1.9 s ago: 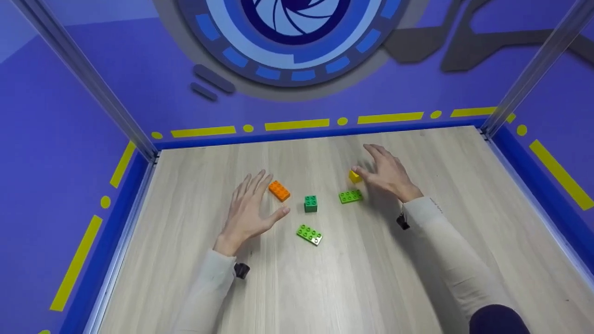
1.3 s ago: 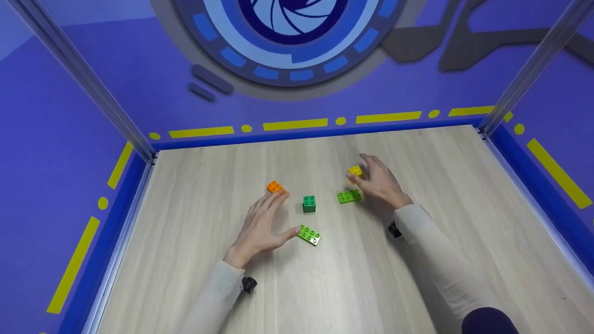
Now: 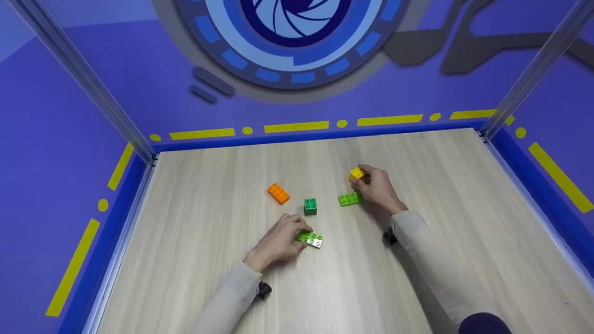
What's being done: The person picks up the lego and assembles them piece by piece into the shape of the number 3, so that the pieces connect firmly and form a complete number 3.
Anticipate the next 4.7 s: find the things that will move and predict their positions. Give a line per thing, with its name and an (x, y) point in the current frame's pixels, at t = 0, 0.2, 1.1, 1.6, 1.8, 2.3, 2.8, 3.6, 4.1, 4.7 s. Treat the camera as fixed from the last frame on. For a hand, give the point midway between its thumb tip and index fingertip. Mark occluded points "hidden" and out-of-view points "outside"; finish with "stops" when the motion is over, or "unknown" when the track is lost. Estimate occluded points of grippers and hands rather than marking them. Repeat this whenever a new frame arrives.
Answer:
yellow square lego brick: (357, 175) (358, 175) (354, 177) (352, 182) (350, 185) (345, 193) (343, 198) (337, 207) (332, 215) (328, 222)
right hand: (359, 176) (360, 176) (357, 179) (353, 185) (350, 187) (345, 195) (343, 201) (338, 211) (334, 218) (329, 225)

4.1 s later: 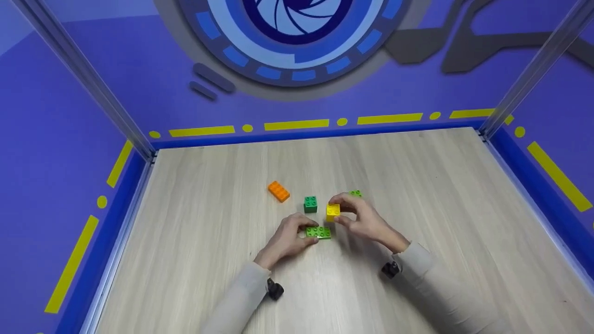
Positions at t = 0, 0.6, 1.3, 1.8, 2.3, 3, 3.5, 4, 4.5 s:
yellow square lego brick: (332, 212) (328, 219) (326, 224) stops
right hand: (334, 216) (330, 223) (327, 228) stops

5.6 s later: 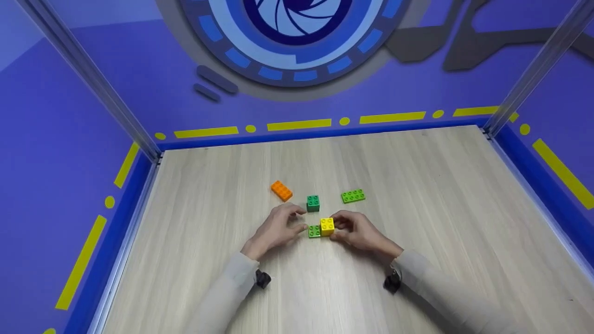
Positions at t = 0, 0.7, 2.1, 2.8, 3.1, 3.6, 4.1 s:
orange lego plate: (281, 190) (281, 190) (284, 192) (282, 192) (282, 192) (284, 196) (290, 200)
left hand: (310, 222) (298, 202) (292, 196) (290, 195) (291, 195) (295, 199) (301, 203)

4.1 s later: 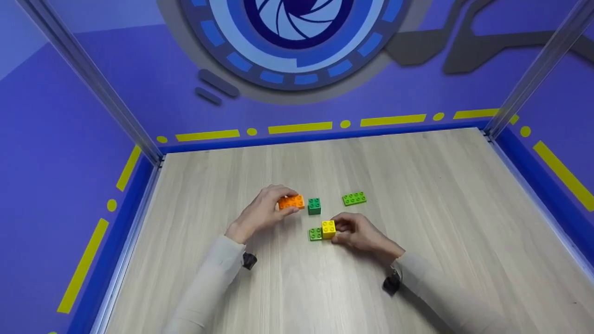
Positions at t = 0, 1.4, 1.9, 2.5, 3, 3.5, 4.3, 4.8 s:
orange lego plate: (291, 202) (318, 217) (322, 223) stops
left hand: (303, 206) (329, 221) (333, 226) stops

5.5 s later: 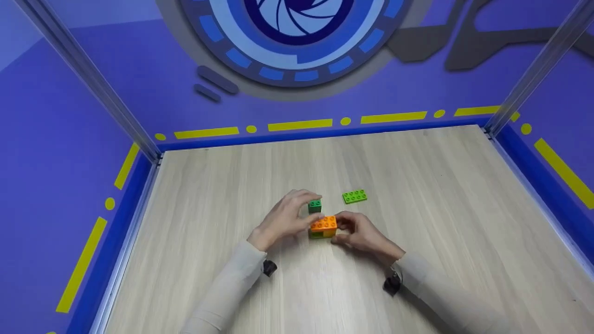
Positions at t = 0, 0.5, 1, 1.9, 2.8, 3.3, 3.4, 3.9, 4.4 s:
left hand: (326, 210) (316, 200) (316, 202) (316, 204) (315, 198) (316, 197) (316, 198) (323, 202) (330, 210)

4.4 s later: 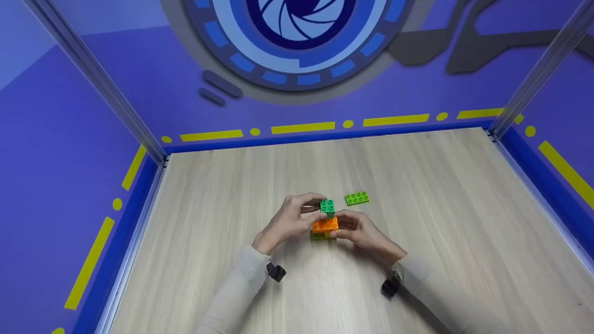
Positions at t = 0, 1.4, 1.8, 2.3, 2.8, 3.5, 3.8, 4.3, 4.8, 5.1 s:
dark green square lego brick: (327, 208) (332, 218) stops
left hand: (331, 211) (336, 221) (335, 222) (335, 224) (334, 223) (327, 227) stops
right hand: (331, 230) (330, 230) (330, 230) (330, 230) (330, 230) (330, 231) (330, 230) (336, 229) (348, 211) (352, 204)

